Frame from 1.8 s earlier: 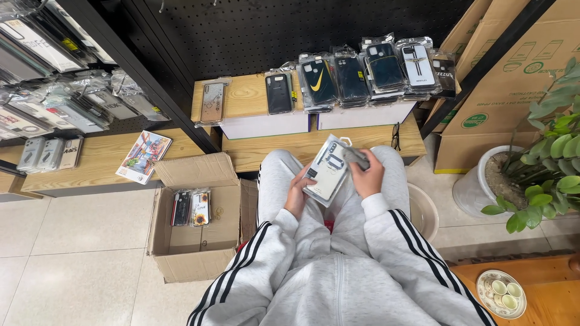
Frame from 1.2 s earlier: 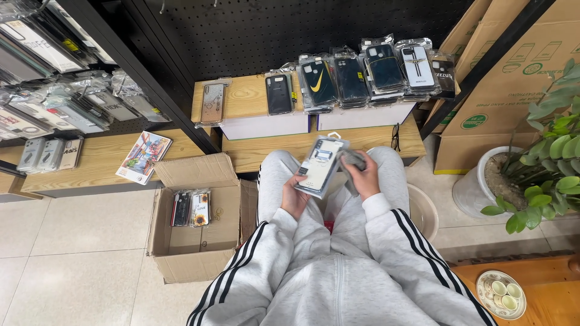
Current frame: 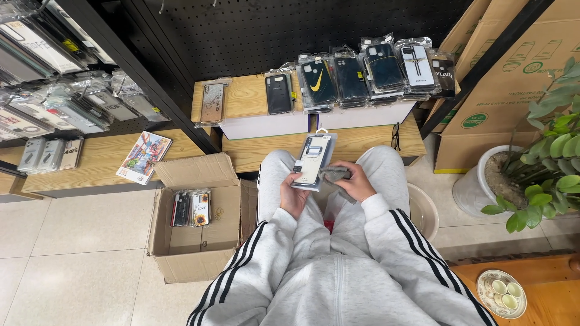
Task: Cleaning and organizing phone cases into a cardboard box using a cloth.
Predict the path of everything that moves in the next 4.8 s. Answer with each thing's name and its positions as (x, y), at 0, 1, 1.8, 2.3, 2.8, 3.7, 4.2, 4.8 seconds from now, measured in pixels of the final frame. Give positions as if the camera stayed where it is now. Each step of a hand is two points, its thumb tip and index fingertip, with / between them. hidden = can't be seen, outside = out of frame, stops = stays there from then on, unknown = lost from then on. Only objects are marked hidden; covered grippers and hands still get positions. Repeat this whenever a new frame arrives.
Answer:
white phone case in clear retail box: (314, 160) (334, 169) (336, 176) (331, 171) (331, 171) (329, 169) (330, 170) (338, 176)
gray cleaning cloth: (337, 175) (364, 155) (361, 157) (349, 161) (349, 161) (334, 171) (348, 162) (370, 156)
left hand: (299, 174)/(301, 167) (324, 195)/(326, 166) (326, 196)/(335, 170) (325, 193)/(332, 168) (324, 192)/(330, 167) (323, 193)/(324, 170) (325, 193)/(330, 168) (324, 198)/(332, 170)
right hand: (332, 183)/(328, 169) (357, 158)/(363, 148) (354, 160)/(359, 149) (346, 167)/(348, 153) (345, 168)/(347, 154) (330, 180)/(328, 163) (343, 168)/(346, 154) (364, 154)/(369, 149)

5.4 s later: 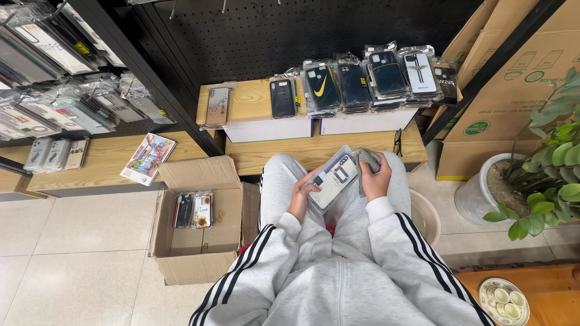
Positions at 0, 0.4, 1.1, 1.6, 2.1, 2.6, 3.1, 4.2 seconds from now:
white phone case in clear retail box: (332, 177) (328, 174) (322, 168) (320, 167) (322, 167) (325, 167) (326, 167) (330, 170)
gray cleaning cloth: (368, 162) (369, 163) (341, 173) (336, 180) (338, 175) (350, 170) (356, 164) (366, 161)
left hand: (319, 192)/(323, 166) (309, 185)/(312, 165) (306, 179)/(306, 162) (302, 173)/(305, 168) (303, 176)/(308, 174) (307, 175)/(311, 174) (310, 175)/(313, 175) (314, 177)/(316, 174)
right hand: (362, 158)/(367, 156) (363, 158)/(367, 157) (334, 181)/(336, 165) (330, 187)/(330, 172) (333, 183)/(333, 169) (343, 173)/(346, 164) (349, 166)/(355, 157) (360, 159)/(367, 153)

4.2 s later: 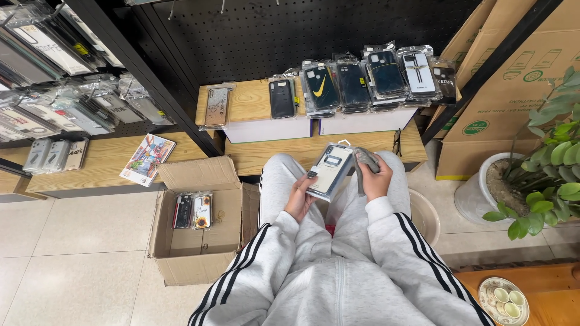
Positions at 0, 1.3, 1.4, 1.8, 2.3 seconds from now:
white phone case in clear retail box: (330, 170) (328, 166) (326, 167) (335, 176) (340, 186)
gray cleaning cloth: (366, 162) (345, 172) (337, 178) (360, 164) (366, 164)
left hand: (314, 178)/(315, 175) (332, 192)/(320, 164) (332, 194)/(320, 169) (331, 201)/(334, 171) (327, 204)/(345, 179)
right hand: (360, 160)/(367, 154) (343, 178)/(344, 165) (336, 186)/(334, 170) (353, 167)/(359, 156) (358, 165)/(365, 158)

